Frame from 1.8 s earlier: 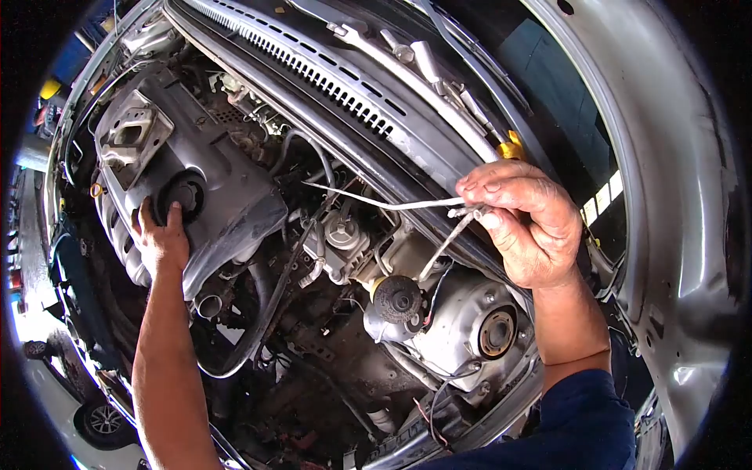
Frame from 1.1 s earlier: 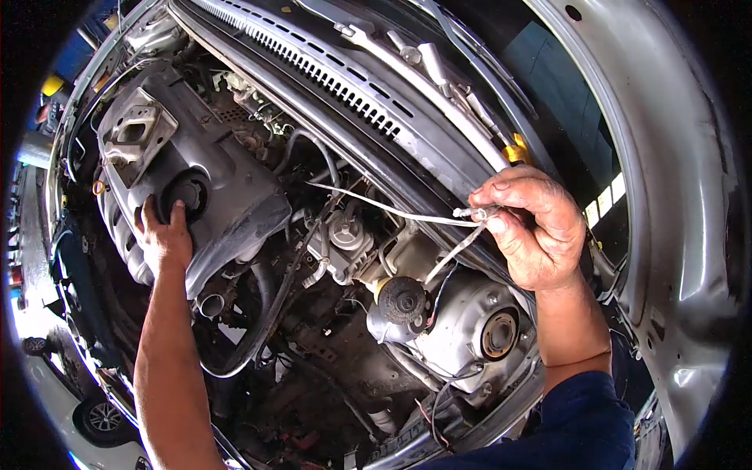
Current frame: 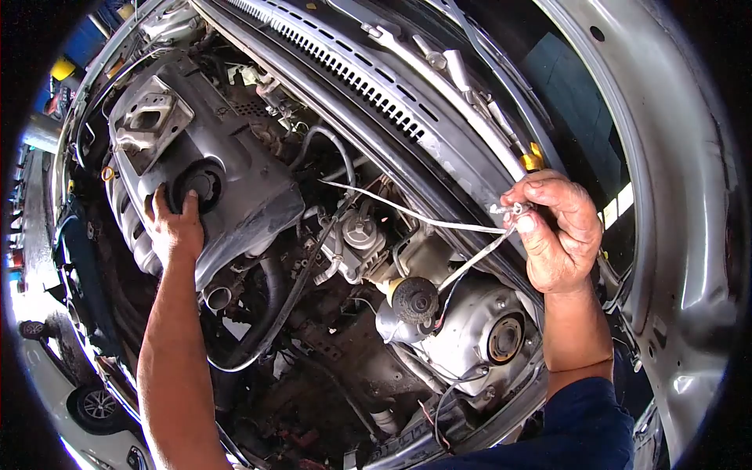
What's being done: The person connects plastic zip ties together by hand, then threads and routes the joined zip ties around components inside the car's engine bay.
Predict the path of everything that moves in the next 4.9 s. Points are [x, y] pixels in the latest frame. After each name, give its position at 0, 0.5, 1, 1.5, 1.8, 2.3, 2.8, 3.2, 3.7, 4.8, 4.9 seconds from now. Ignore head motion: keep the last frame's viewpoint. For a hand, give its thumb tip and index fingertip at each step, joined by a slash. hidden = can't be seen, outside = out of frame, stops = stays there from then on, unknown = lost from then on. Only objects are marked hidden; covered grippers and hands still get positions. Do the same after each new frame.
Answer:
right hand: [520, 214]/[530, 189] [524, 212]/[535, 186] [536, 206]/[547, 171] stops

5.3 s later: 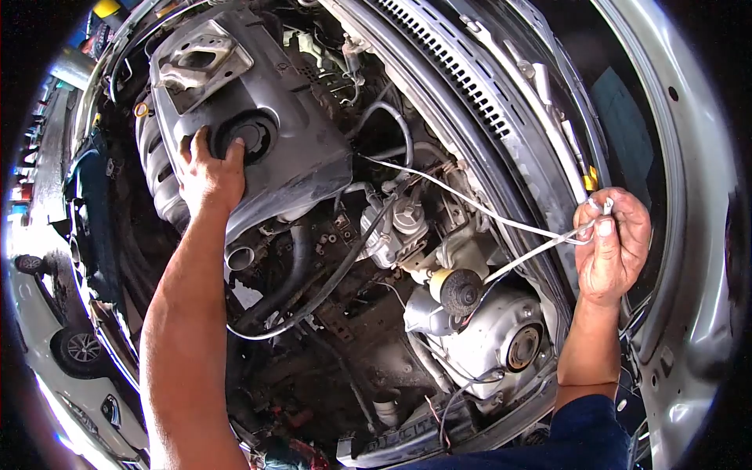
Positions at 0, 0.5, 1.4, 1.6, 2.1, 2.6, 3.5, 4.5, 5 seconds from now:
joined white zip ties with dark wire: [524, 257] [522, 259] [526, 253] [525, 254] [520, 245] [517, 245] [413, 387] [355, 438] [349, 451]
left hand: [237, 140]/[201, 126] [237, 139]/[199, 126] [238, 136]/[198, 123] [240, 136]/[196, 124] [229, 142]/[210, 122] [431, 410]/[425, 396] outside outside outside
right hand: [604, 223]/[616, 189] [607, 224]/[617, 190] [636, 212]/[642, 178] [638, 211]/[644, 181] [608, 190]/[620, 170] [599, 177]/[605, 162] [589, 162]/[594, 146] [568, 129]/[574, 112] [581, 144]/[584, 130]

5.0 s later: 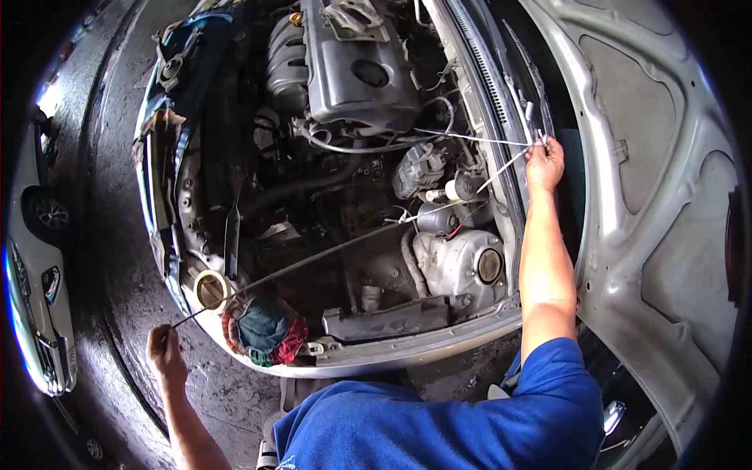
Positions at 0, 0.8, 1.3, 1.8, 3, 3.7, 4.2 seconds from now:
joined white zip ties with dark wire: [402, 221] [413, 127] [464, 118] [482, 114] [387, 172] [457, 167] [449, 144]
left hand: [172, 331]/[173, 328] [65, 177]/[78, 150] outside [458, 19]/[460, 15] [292, 291]/[283, 267] [263, 333]/[254, 315] [232, 315]/[221, 301]
right hand: [539, 136]/[543, 133] [543, 140]/[547, 136] [546, 140]/[549, 137] [547, 142]/[549, 138] [578, 95]/[584, 91] [583, 69]/[584, 66] [478, 99]/[479, 97]

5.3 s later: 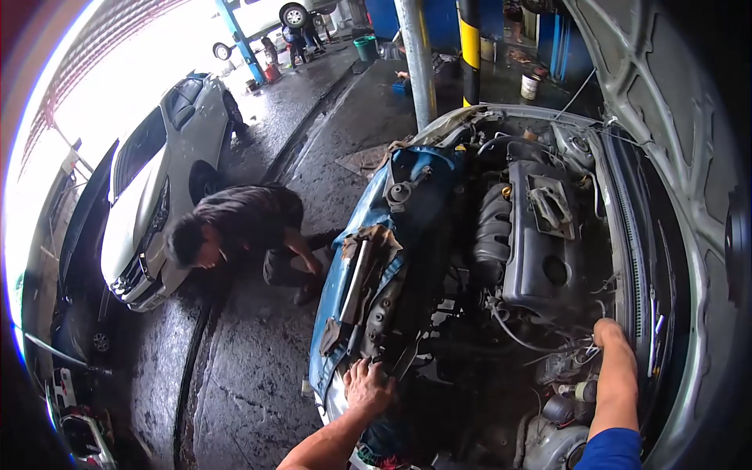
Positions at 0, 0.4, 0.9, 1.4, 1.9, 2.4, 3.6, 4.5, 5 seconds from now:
joined white zip ties with dark wire: [576, 350] [583, 351] [583, 351] [583, 355] [597, 321] [617, 335] outside outside outside
left hand: [393, 379]/[381, 361] [394, 379]/[382, 362] [394, 378]/[383, 364] [393, 378]/[383, 363] [394, 378]/[383, 363] [395, 378]/[382, 363] [487, 433]/[494, 420] [521, 444]/[521, 423] outside/[503, 468]
right hand: [602, 341]/[602, 337] [602, 337]/[601, 336] [598, 336]/[599, 337] [585, 342]/[585, 340] [614, 297]/[616, 275] unknown

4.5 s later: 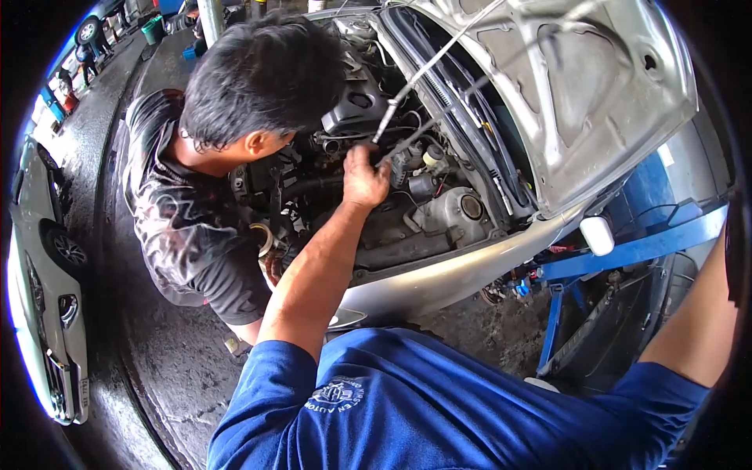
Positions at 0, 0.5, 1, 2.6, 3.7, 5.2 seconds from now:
joined white zip ties with dark wire: [441, 56] [497, 147] hidden [487, 243] [348, 216] [346, 217]
left hand: [388, 160]/[374, 144] [400, 207]/[400, 205] unknown

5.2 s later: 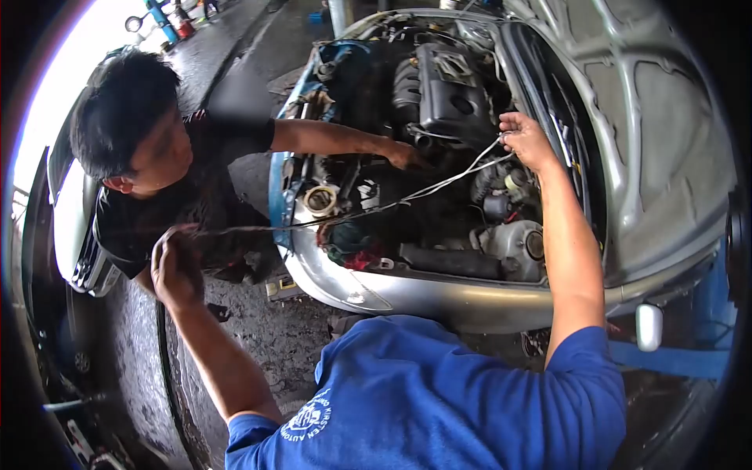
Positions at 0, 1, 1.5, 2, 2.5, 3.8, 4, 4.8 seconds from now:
joined white zip ties with dark wire: [394, 203] [423, 231] [437, 227] [463, 231] [473, 211] [466, 237] stops
left hand: [164, 242]/[175, 227] [274, 240]/[289, 234] [358, 201]/[359, 199] [371, 222]/[368, 220] [429, 170]/[433, 171] [364, 232]/[362, 224] stops
right hand: [503, 135]/[500, 116] [525, 225]/[523, 217] [525, 240]/[526, 237] [529, 242]/[529, 234] stops

